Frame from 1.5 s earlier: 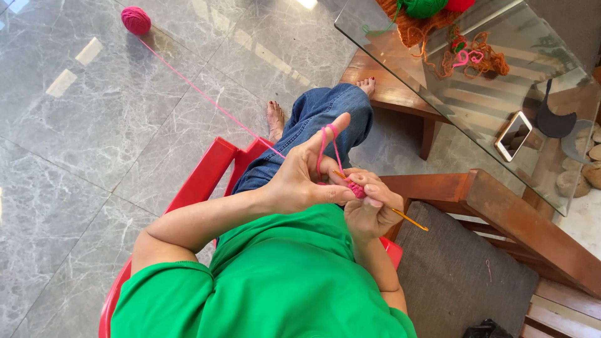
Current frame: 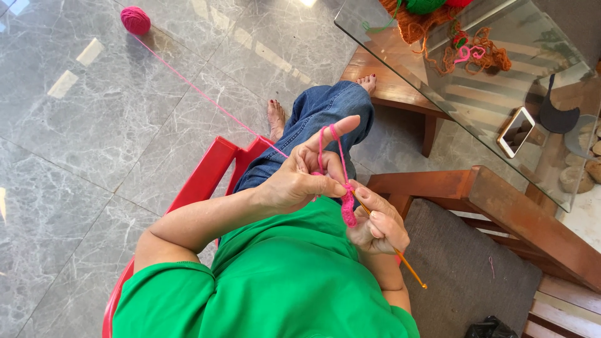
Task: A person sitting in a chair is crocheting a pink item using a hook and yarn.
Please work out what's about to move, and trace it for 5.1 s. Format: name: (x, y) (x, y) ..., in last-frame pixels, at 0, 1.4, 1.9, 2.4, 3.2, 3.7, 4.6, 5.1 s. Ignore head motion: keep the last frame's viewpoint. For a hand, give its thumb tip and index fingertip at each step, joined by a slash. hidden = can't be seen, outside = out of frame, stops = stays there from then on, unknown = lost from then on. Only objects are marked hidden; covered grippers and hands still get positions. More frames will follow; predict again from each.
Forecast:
orange crochet hook: (389, 239) (360, 212) (399, 231) (403, 232) (371, 176) (373, 173) (402, 202) (410, 191)
pink crochet piece: (348, 206) (344, 196) (351, 207) (329, 212) (354, 187) (344, 173) (366, 192) (370, 187)
left hand: (348, 194)/(352, 120) (351, 197)/(338, 113) (346, 194)/(339, 115) (341, 200)/(364, 143) (357, 182)/(360, 145) (347, 168)/(349, 134) (348, 163)/(361, 139) (353, 185)/(358, 125)
right hand: (381, 237)/(376, 220) (348, 201)/(351, 197) (388, 226)/(384, 209) (399, 235)/(387, 220) (373, 175)/(360, 176) (363, 166)/(351, 169) (389, 192)/(376, 191) (396, 186)/(384, 183)

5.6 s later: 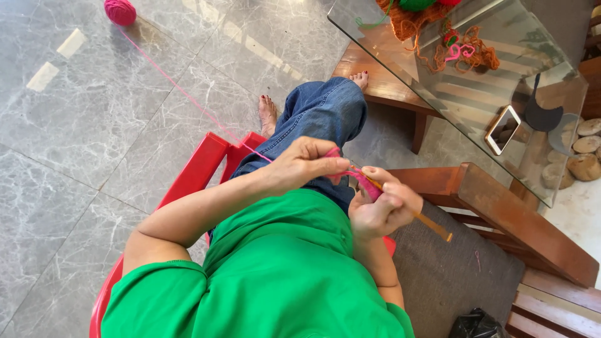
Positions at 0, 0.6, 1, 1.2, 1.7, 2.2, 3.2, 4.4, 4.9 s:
orange crochet hook: (402, 204) (398, 177) (394, 178) (398, 176) (403, 173) (406, 181) (403, 213) (398, 186) (399, 186)
pink crochet piece: (369, 187) (365, 185) (364, 186) (367, 183) (363, 189) (364, 190) (362, 192) (362, 188) (357, 190)
left hand: (350, 165)/(344, 177) (344, 190)/(358, 126) (353, 201)/(361, 129) (356, 183)/(364, 141) (344, 183)/(360, 141) (344, 184)/(359, 146) (343, 181)/(359, 144) (351, 191)/(363, 138) (348, 183)/(358, 141)
right hand: (404, 202)/(392, 195) (403, 176)/(387, 175) (399, 178)/(385, 177) (400, 174)/(386, 175) (404, 173)/(390, 174) (401, 179)/(387, 181) (389, 204)/(380, 195) (399, 184)/(387, 184) (395, 186)/(384, 185)

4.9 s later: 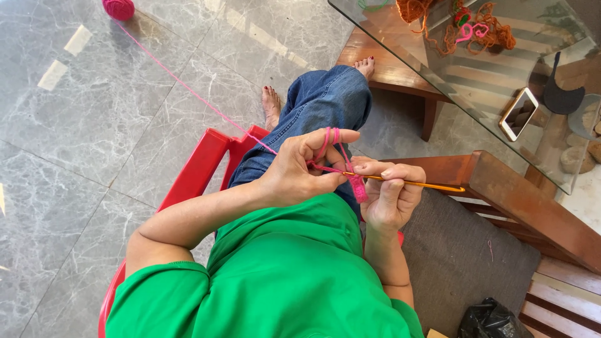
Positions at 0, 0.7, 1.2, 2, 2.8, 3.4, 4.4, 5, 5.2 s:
orange crochet hook: (402, 181) (398, 193) (346, 202) (368, 188) (344, 187) (375, 207) (385, 173) (378, 180) (379, 178)
pink crochet piece: (358, 187) (354, 183) (331, 171) (330, 159) (336, 159) (335, 179) (370, 196) (364, 206) (363, 205)
left hand: (348, 179)/(358, 135) (341, 172)/(354, 132) (325, 154)/(337, 121) (328, 146)/(327, 110) (339, 156)/(334, 108) (341, 173)/(346, 131) (327, 137)/(328, 132) (332, 158)/(319, 143) (309, 189)/(314, 179)
right hand: (398, 182)/(387, 180) (383, 189)/(374, 183) (331, 180)/(331, 176) (351, 159)/(341, 160) (337, 167)/(336, 167) (361, 201)/(361, 186) (386, 175)/(375, 177) (373, 182)/(365, 188) (372, 182)/(364, 187)

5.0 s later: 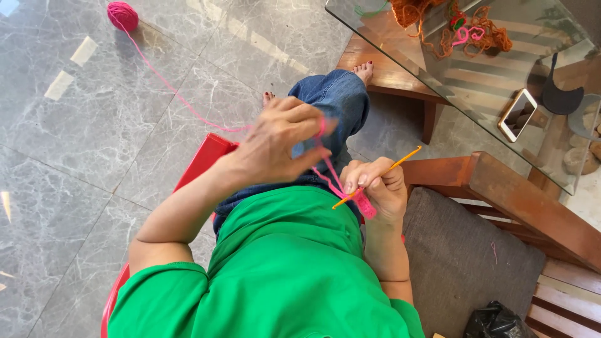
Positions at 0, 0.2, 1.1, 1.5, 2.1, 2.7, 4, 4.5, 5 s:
orange crochet hook: (377, 177) (377, 176) (366, 186) (368, 191) (370, 186) (373, 186) (373, 181) (377, 183) (368, 194)
pink crochet piece: (363, 204) (362, 203) (339, 187) (342, 191) (344, 190) (344, 189) (357, 197) (354, 192) (342, 189)
left hand: (330, 156)/(317, 141) (307, 185)/(312, 176) (344, 180)/(348, 117) (345, 176)/(350, 127) (350, 173)/(353, 131) (343, 172)/(342, 122) (350, 184)/(347, 163) (354, 186)/(337, 99) (346, 175)/(324, 98)
right hand: (371, 180)/(364, 186) (370, 180)/(363, 185) (349, 187)/(352, 180) (354, 187)/(355, 181) (357, 183)/(357, 176) (367, 188)/(363, 178) (374, 182)/(365, 180) (372, 183)/(367, 178) (352, 186)/(351, 180)

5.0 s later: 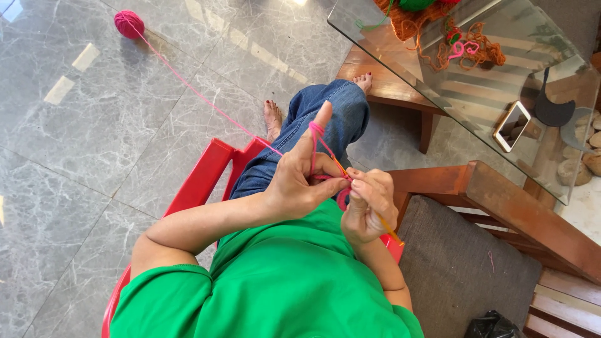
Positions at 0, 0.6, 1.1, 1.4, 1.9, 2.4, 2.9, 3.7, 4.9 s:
orange crochet hook: (368, 201) (365, 209) (365, 205) (392, 216) (397, 220) (405, 212) (374, 177) (389, 174) (399, 186)
pink crochet piece: (343, 196) (342, 203) (344, 203) (349, 203) (342, 207) (322, 215) (351, 189) (363, 188) (368, 183)
left hand: (347, 183)/(326, 108) (351, 194)/(328, 106) (347, 197)/(334, 110) (346, 196)/(336, 111) (346, 196)/(351, 124) (332, 203)/(358, 162) (345, 180)/(354, 150) (331, 161)/(347, 120) (351, 186)/(335, 106)
right hand: (352, 193)/(352, 187) (352, 206)/(350, 199) (355, 206)/(353, 198) (380, 214)/(372, 202) (389, 219)/(381, 209) (393, 213)/(381, 206) (378, 177)/(367, 178) (382, 172)/(372, 177) (391, 183)/(381, 181)

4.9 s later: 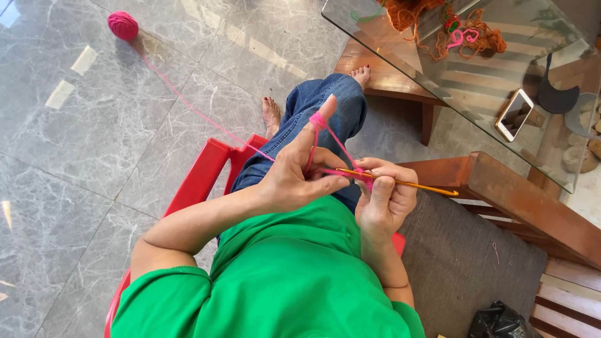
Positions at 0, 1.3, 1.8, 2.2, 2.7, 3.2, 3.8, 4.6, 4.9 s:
orange crochet hook: (397, 181) (392, 174) (401, 175) (404, 181) (401, 187) (372, 211) (353, 210) (396, 188) (376, 177)
pink crochet piece: (365, 178) (358, 181) (359, 185) (358, 185) (355, 186) (349, 184) (345, 185) (354, 192) (351, 185)
left hand: (347, 182)/(329, 101) (341, 181)/(342, 112) (339, 178)/(349, 128) (338, 176)/(350, 130) (337, 174)/(348, 138) (335, 165)/(342, 149) (347, 182)/(347, 133) (338, 182)/(348, 143) (347, 191)/(354, 161)
right hand: (389, 178)/(379, 176) (396, 173)/(385, 171) (400, 174)/(388, 176) (396, 179)/(385, 180) (389, 185)/(379, 183) (353, 197)/(357, 188) (342, 196)/(348, 197) (397, 187)/(387, 189) (381, 176)/(367, 174)

